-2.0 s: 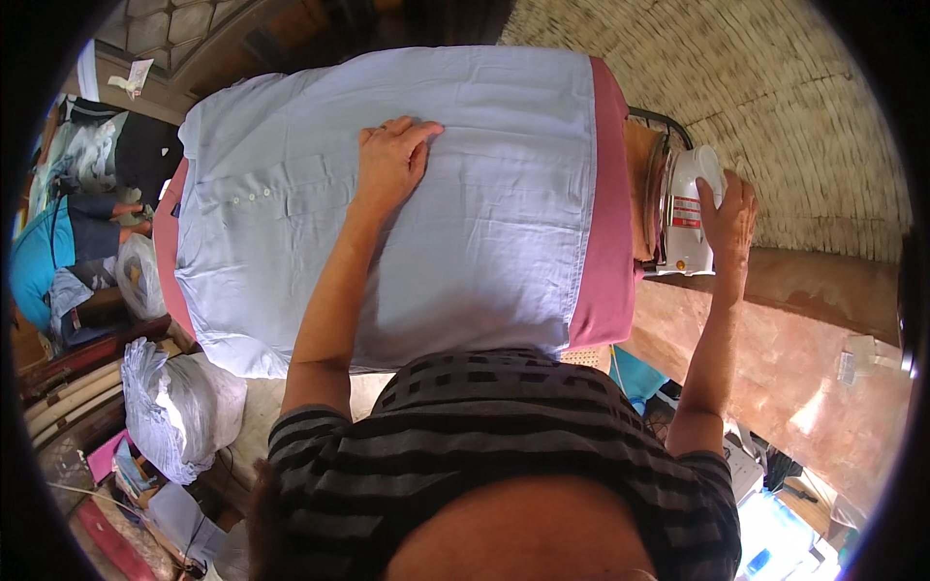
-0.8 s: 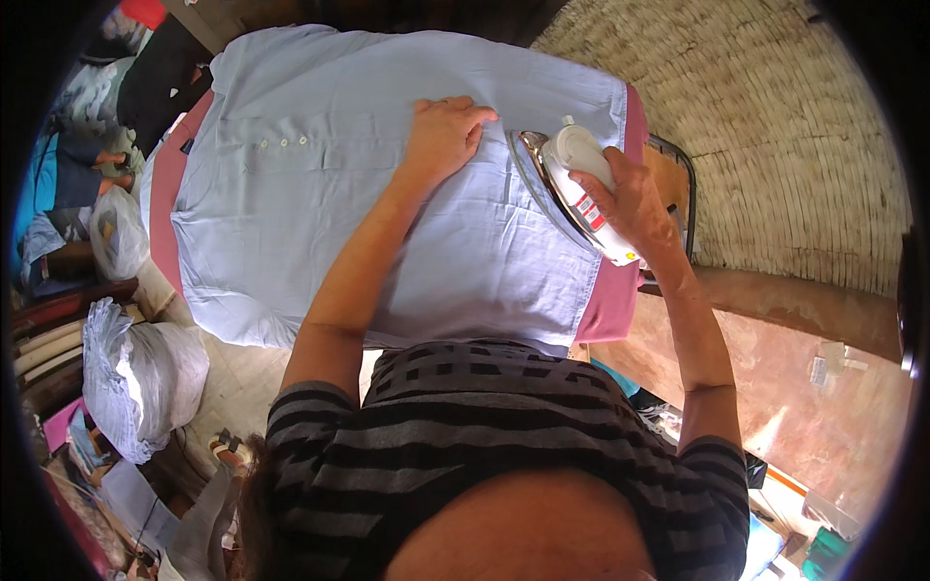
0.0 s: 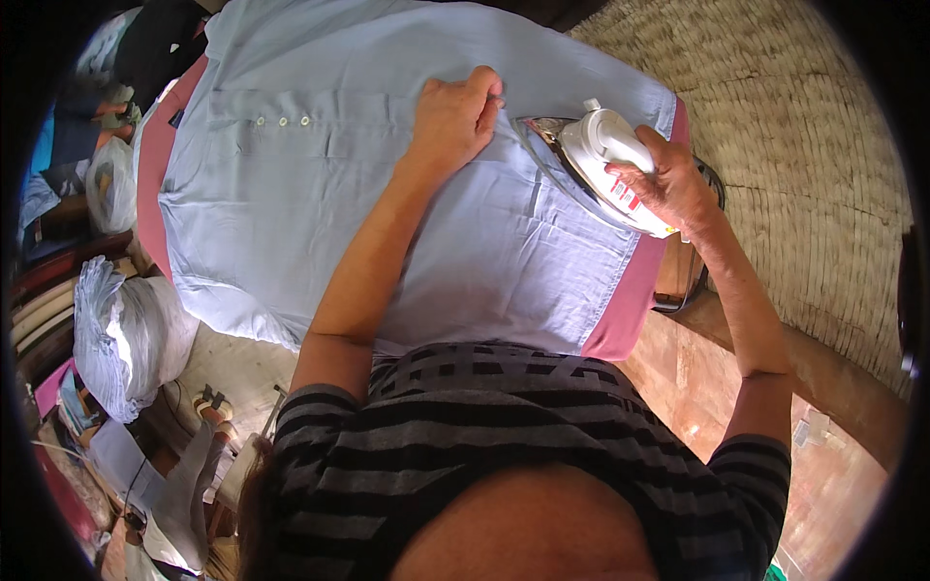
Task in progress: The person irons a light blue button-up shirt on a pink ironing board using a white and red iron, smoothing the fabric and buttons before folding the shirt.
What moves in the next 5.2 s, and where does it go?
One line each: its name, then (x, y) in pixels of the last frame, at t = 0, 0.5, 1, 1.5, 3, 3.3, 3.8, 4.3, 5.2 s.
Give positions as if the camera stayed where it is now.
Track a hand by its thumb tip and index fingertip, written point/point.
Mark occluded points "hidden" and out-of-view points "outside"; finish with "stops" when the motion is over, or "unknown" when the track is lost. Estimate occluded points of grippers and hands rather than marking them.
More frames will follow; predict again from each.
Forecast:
white and red iron: (607, 174) (599, 155) (609, 164) (589, 163) (524, 135) (486, 114) (493, 103) (486, 98) (446, 80)
left hand: (496, 98)/(495, 88) (480, 103)/(480, 86) (480, 102)/(478, 84) (345, 80)/(344, 66) (207, 96)/(204, 102) (210, 101)/(204, 102) (244, 102)/(249, 85) (320, 102)/(313, 90) (315, 96)/(305, 92)
right hand: (607, 167)/(623, 147) (598, 144)/(613, 124) (614, 168)/(627, 146) (590, 152)/(612, 134) (536, 146)/(559, 113) (488, 116)/(514, 86) (477, 89)/(494, 64) (466, 87)/(483, 64) (430, 76)/(451, 45)

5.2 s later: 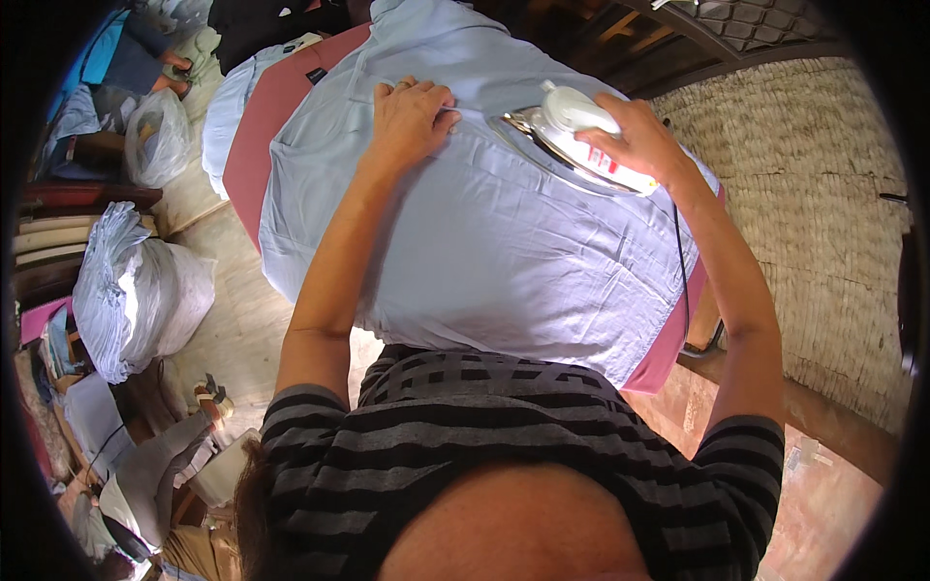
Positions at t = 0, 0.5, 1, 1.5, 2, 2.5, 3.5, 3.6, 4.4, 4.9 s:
white and red iron: (584, 142) (573, 136) (538, 127) (540, 109) (622, 189) (530, 174) (544, 165) (561, 176) (549, 158) (574, 162)
left hand: (458, 114)/(449, 107) (450, 109)/(445, 111) (443, 109)/(444, 109) (437, 101)/(439, 98) (459, 113)/(448, 103) (456, 105)/(454, 102) (368, 107)/(354, 112) (361, 104)/(348, 109) (353, 105)/(342, 107) (345, 102)/(333, 105)
right hand: (576, 136)/(592, 115) (574, 141)/(592, 120) (539, 130)/(561, 110) (536, 99)/(549, 83) (617, 157)/(632, 151) (526, 140)/(554, 150) (536, 132)/(561, 131) (556, 152)/(578, 147) (551, 147)/(562, 125) (573, 152)/(581, 133)

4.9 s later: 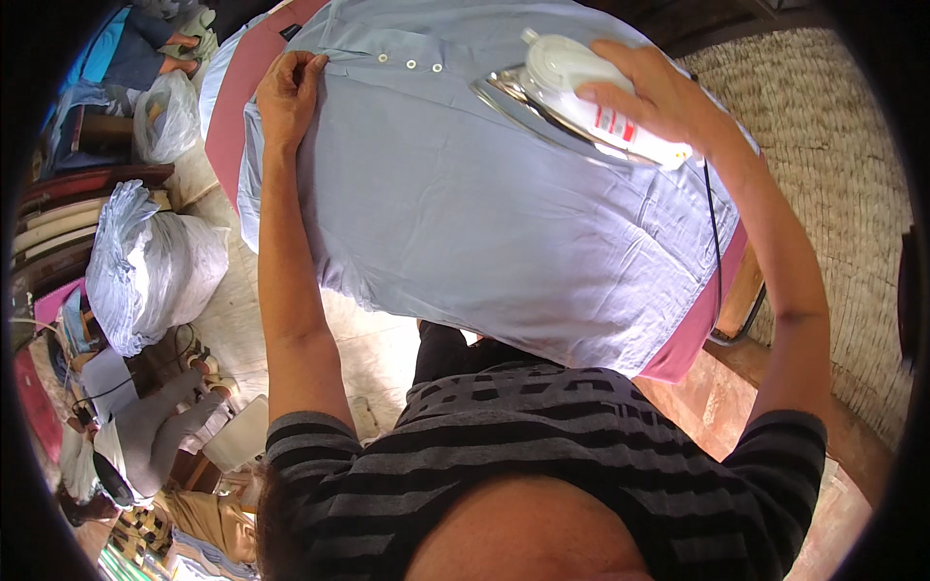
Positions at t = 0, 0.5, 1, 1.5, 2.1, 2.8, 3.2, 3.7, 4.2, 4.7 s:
white and red iron: (584, 105) (560, 93) (652, 175) (672, 222) (671, 208) (650, 185) (658, 205) (629, 146) (701, 204) (751, 339)
light blue button-up shirt: (482, 157) (486, 153) (504, 148) (502, 157) stops
left hand: (325, 56)/(314, 61) (322, 55)/(311, 61) (329, 53)/(319, 60) (541, 120)/(544, 94) (538, 142)/(562, 119) (531, 116)/(522, 76) (523, 105)/(517, 66) (502, 106)/(493, 56) (508, 109)/(514, 59) (600, 186)/(619, 157)
right hand: (580, 91)/(592, 72) (543, 72)/(565, 64) (647, 151)/(656, 139) (696, 193)/(690, 199) (675, 200)/(688, 183) (654, 167)/(664, 161) (664, 195)/(668, 180) (623, 120)/(634, 108) (707, 169)/(709, 157) (782, 311)/(769, 327)

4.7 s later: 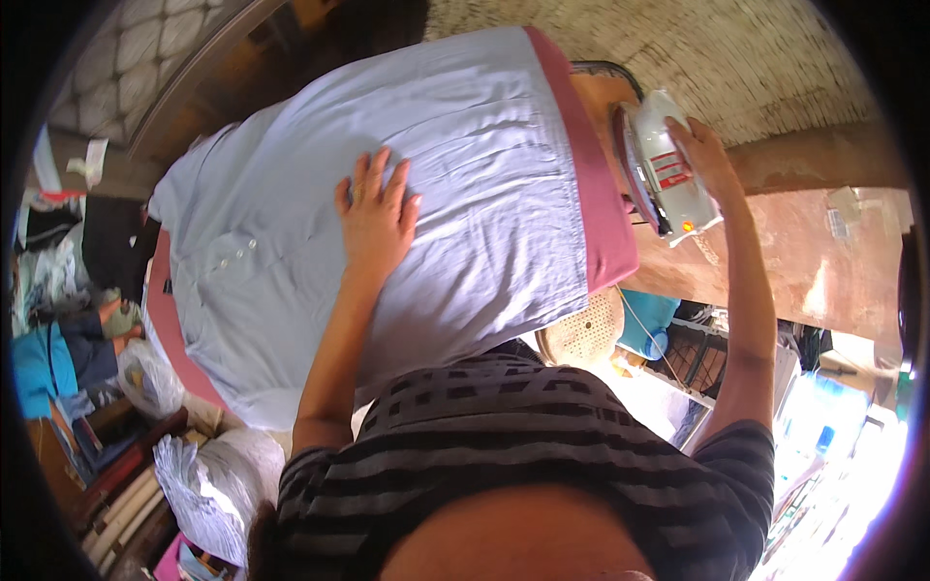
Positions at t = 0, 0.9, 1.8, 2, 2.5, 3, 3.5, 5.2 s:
white and red iron: (663, 167) (642, 141) (642, 141) (642, 141) (642, 141) (639, 141) (639, 147) (500, 142)
left hand: (415, 197)/(405, 165) (390, 195)/(392, 184) (444, 165)/(439, 138) (511, 161)/(511, 132) (522, 159)/(531, 124) (531, 171)/(545, 145) (533, 220)/(530, 189) (348, 205)/(341, 203)
right hand: (664, 118)/(672, 140) (550, 170)/(561, 152) (556, 171)/(569, 156) (556, 172)/(569, 156) (560, 167)/(554, 152) (645, 127)/(652, 124) (641, 113)/(641, 119) (496, 137)/(496, 113)

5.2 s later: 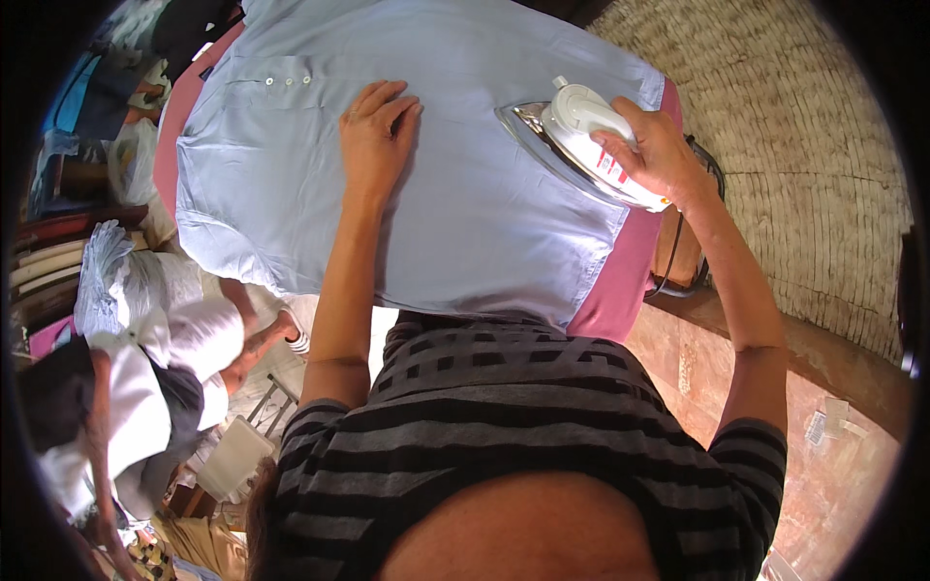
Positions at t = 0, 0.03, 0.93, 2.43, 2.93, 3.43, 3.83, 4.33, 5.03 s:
white and red iron: (589, 148) (587, 146) (563, 157) (614, 323) (632, 279) (634, 172) (610, 159) stops
left hand: (416, 105)/(413, 99) (417, 105)/(413, 99) (422, 112)/(421, 104) (486, 142)/(511, 102) (522, 201)/(548, 158) (479, 139)/(481, 83) (459, 121)/(462, 71) (455, 111)/(458, 63) unknown
right hand: (591, 140)/(604, 123) (587, 137)/(600, 120) (564, 142)/(579, 132) (638, 311)/(651, 301) (669, 264)/(664, 265) (645, 140)/(653, 141) (618, 123)/(629, 134) (615, 110)/(629, 124) (619, 107)/(631, 122)

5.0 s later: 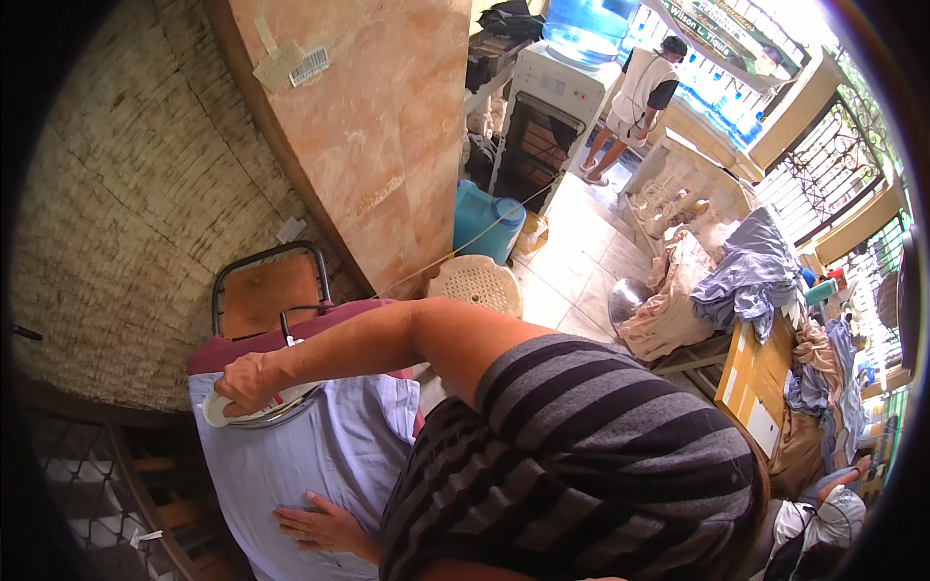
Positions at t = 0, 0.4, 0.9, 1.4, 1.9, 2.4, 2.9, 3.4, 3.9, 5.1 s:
white and red iron: (264, 395) (263, 396) (261, 398) (270, 389) (267, 437) (268, 444) (280, 447) (280, 486) (279, 502) (262, 454)

